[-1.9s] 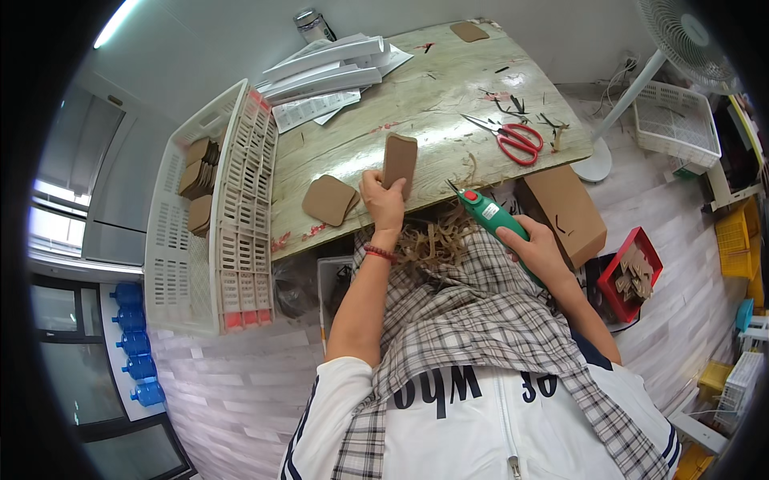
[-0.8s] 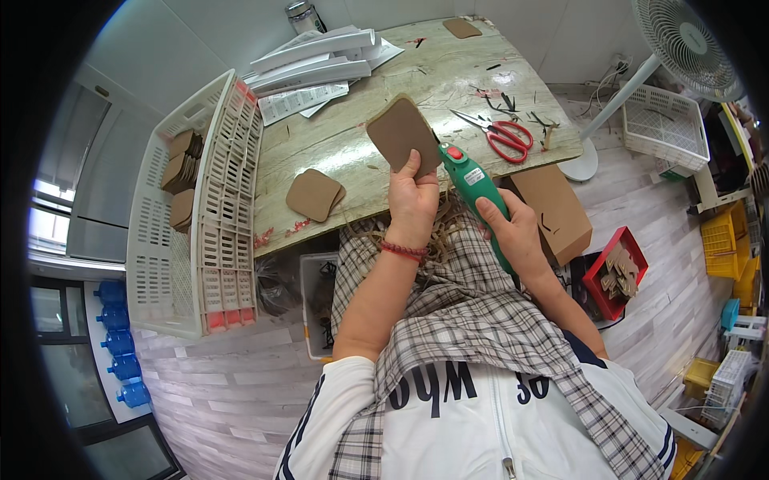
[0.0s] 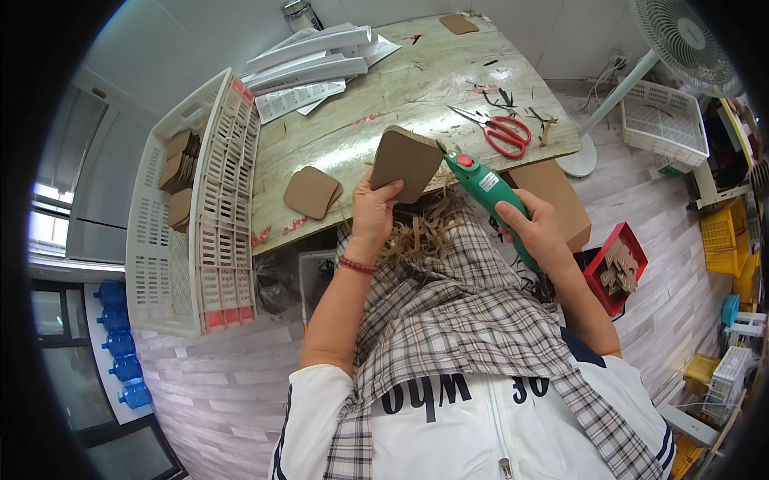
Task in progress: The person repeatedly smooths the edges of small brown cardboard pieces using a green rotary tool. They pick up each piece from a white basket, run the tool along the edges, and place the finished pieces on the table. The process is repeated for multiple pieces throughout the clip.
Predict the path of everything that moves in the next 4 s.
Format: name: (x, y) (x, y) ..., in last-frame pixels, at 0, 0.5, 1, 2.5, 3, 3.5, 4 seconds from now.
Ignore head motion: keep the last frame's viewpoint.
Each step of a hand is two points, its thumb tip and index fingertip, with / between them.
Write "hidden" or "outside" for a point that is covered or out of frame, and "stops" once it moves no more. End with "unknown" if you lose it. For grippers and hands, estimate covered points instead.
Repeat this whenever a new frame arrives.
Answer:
green electric cutting tool: (493, 192) (482, 208) (480, 220) (468, 212) (479, 212) (465, 200) (465, 189)
brown cardboard piece: (405, 163) (415, 198) (388, 212) (307, 191) hidden hidden hidden
small stack of brown cardboard pieces: (311, 192) (311, 192) (311, 192) (311, 192) (292, 200) (253, 194) (113, 244)
left hand: (401, 181)/(395, 162) (405, 213)/(405, 187) (377, 206)/(376, 194) (299, 178)/(297, 170) (314, 196)/(313, 172) (287, 182)/(284, 170) (137, 228)/(138, 215)
right hand: (498, 206)/(496, 205) (488, 221)/(487, 220) (490, 230)/(485, 231) (478, 220)/(477, 223) (488, 222)/(487, 224) (477, 207)/(476, 213) (477, 192)/(477, 203)

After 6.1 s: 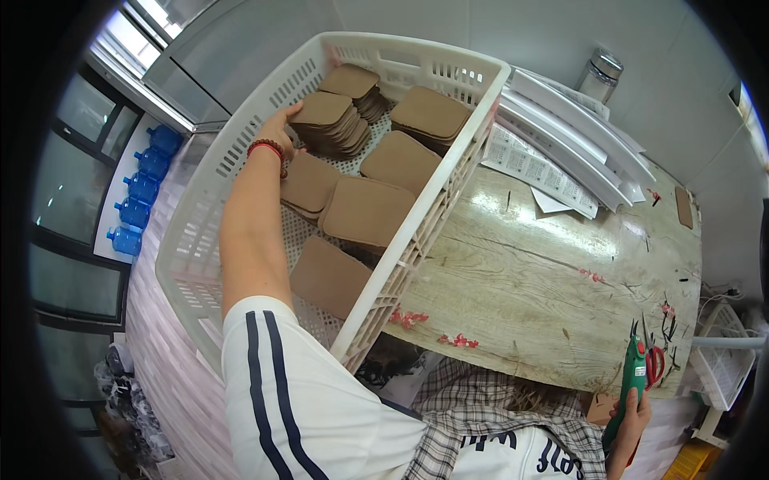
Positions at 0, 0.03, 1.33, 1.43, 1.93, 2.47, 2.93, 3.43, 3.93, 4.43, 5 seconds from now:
green electric cutting tool: (633, 376) (633, 376) (630, 374) (630, 375) (633, 380) (634, 390) (630, 423) (628, 436) (615, 431) (605, 433) (598, 431)
thick stack of brown cardboard pieces: (328, 122) (328, 122) (337, 124) (337, 122) (339, 121) (293, 67) (678, 424) (646, 369) (647, 394) (651, 416) (651, 416)
left hand: (303, 100)/(286, 124) (303, 100)/(287, 123) (316, 99)/(311, 114) (317, 99)/(312, 114) (324, 108)/(318, 116) (253, 66)/(255, 61) (594, 344)/(620, 318) (597, 315)/(626, 307) (586, 347)/(618, 312) (576, 352)/(598, 336) (586, 367)/(580, 355)
right hand: (639, 387)/(629, 392) (639, 386)/(629, 392) (634, 386)/(626, 388) (634, 387)/(626, 389) (636, 392)/(629, 393) (634, 401)/(628, 400) (625, 438)/(624, 430) (621, 451)/(621, 443) (609, 447)/(610, 438) (598, 449)/(599, 439) (591, 446)/(594, 436)

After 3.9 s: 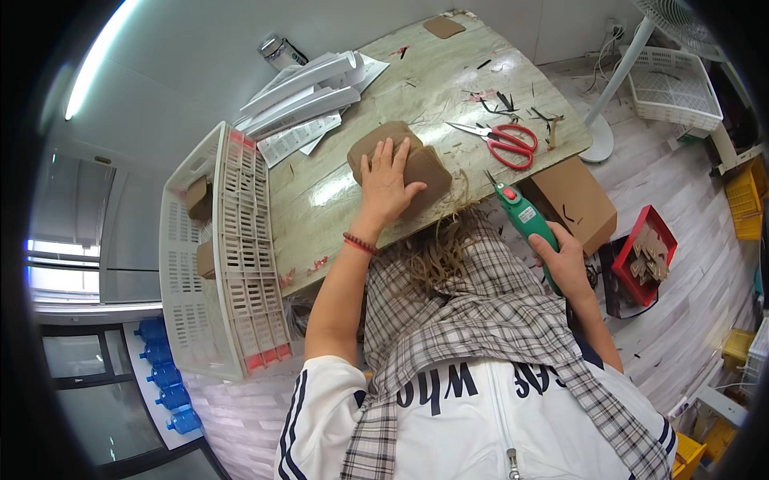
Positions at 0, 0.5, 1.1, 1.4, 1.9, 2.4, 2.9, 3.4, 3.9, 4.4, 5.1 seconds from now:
green electric cutting tool: (526, 220) (517, 230) (507, 234) (509, 226) (512, 224) (518, 215) (521, 209) (535, 220) (541, 242) (530, 243) (520, 261)
brown cardboard piece: hidden hidden (400, 191) (410, 181) (427, 179) (454, 191) (464, 197) (459, 206) (458, 218) (471, 241) (431, 252)
left hand: (421, 184)/(406, 139) (410, 195)/(395, 170) (410, 198)/(396, 195) (420, 187)/(404, 171) (438, 186)/(422, 168) (466, 201)/(454, 183) (475, 210)/(463, 190) (460, 217)/(455, 197) (450, 228)/(453, 203) (458, 248)/(466, 227) (422, 231)/(420, 221)
right hand: (532, 239)/(534, 230) (521, 249)/(525, 239) (511, 252)/(516, 241) (516, 244)/(515, 237) (517, 242)/(516, 236) (522, 234)/(523, 231) (526, 227)/(524, 224) (543, 237)/(539, 236) (551, 257)/(548, 253) (540, 259)/(537, 254) (533, 273)/(531, 272)

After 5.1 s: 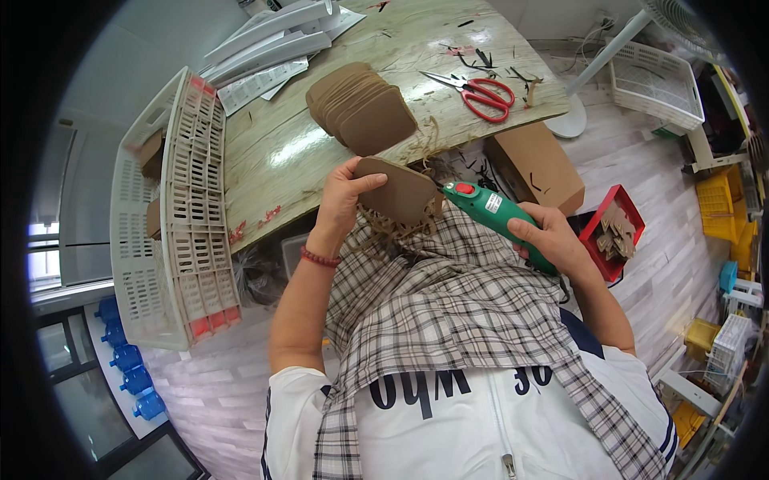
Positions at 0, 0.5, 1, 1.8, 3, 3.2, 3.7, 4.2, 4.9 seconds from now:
green electric cutting tool: (494, 211) (484, 216) (455, 196) (487, 199) (489, 170) (484, 170) (489, 157) (500, 156) (494, 187)
brown cardboard piece: (395, 191) (411, 207) (375, 197) (302, 169) stops
brown cardboard piece: hidden hidden hidden (385, 125) (396, 104) (399, 107) (419, 118) (425, 136) (428, 176)
left hand: (385, 178)/(383, 167) (404, 195)/(406, 183) (353, 185)/(356, 173) (369, 147)/(356, 132) (407, 121)/(388, 108) (407, 122)/(389, 109) (430, 138)/(414, 121) (429, 155)/(418, 135) (413, 193)/(417, 164)
right hand: (510, 222)/(505, 226) (499, 230)/(495, 227) (467, 211)/(466, 209) (496, 216)/(497, 210) (495, 189)/(493, 185) (490, 191)/(490, 184) (492, 176)/(491, 173) (507, 175)/(504, 175) (504, 206)/(502, 199)

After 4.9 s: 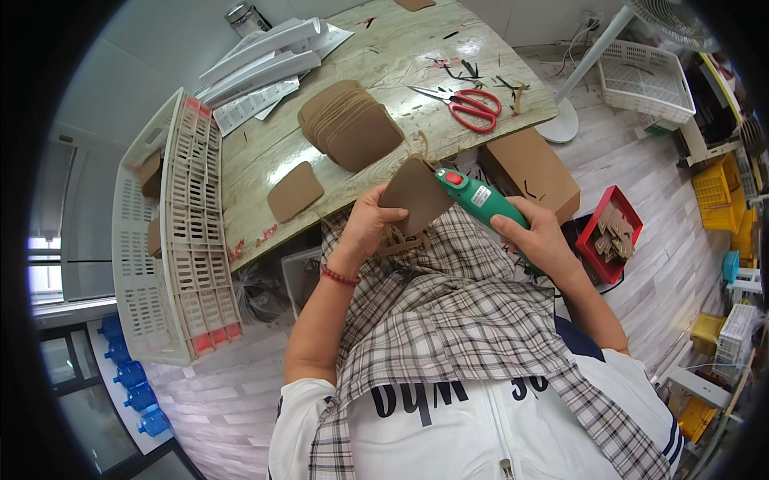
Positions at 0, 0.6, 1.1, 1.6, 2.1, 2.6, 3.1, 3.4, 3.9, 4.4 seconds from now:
green electric cutting tool: (484, 202) (482, 221) (475, 233) (462, 233) (462, 211) (478, 215) (476, 193) (475, 184) (476, 175) (484, 169)
brown cardboard piece: (416, 194) (384, 216) (381, 228) (402, 248) (286, 189) stops
brown cardboard piece: hidden hidden hidden hidden hidden (375, 140) (374, 138) (379, 129) (399, 138) (413, 156)
left hand: (406, 212)/(409, 184) (376, 209)/(374, 199) (375, 212)/(375, 203) (400, 233)/(401, 223) (277, 185)/(268, 176) (363, 160)/(347, 134) (379, 150)/(364, 136) (389, 141)/(371, 126) (414, 154)/(397, 134) (424, 174)/(409, 151)
right hand: (495, 220)/(494, 213) (496, 230)/(493, 234) (489, 243)/(486, 243) (475, 245)/(474, 245) (476, 224)/(475, 225) (488, 231)/(489, 231) (484, 211)/(484, 209) (483, 205)/(481, 202) (481, 194)/(482, 195) (490, 186)/(486, 188)

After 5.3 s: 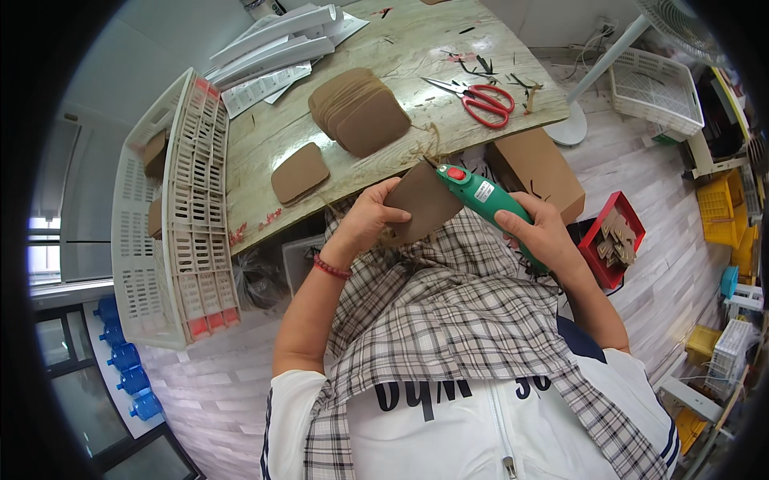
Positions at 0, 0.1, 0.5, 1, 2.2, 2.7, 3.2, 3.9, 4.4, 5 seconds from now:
green electric cutting tool: (487, 198) (487, 201) (484, 209) (481, 223) (433, 196) (469, 198) (478, 188) (472, 171) (484, 153) (496, 186)
brown cardboard piece: (422, 202) (418, 205) (388, 203) (387, 217) (325, 191) (295, 172) stops
brown cardboard piece: hidden hidden hidden hidden hidden (379, 121) (377, 127) (383, 112) (418, 132) (404, 158)
left hand: (408, 217)/(418, 187) (404, 217)/(414, 189) (377, 202)/(372, 189) (379, 205)/(374, 190) (310, 183)/(304, 159) (364, 142)/(345, 112) (376, 141)/(363, 136) (387, 125)/(376, 115) (423, 146)/(414, 133) (395, 172)/(394, 149)
right hand: (498, 214)/(496, 212) (499, 215)/(496, 214) (497, 221)/(493, 224) (495, 236)/(492, 233) (445, 209)/(444, 208) (481, 216)/(480, 211) (487, 207)/(486, 201) (479, 190)/(478, 189) (489, 172)/(486, 171) (507, 202)/(504, 201)

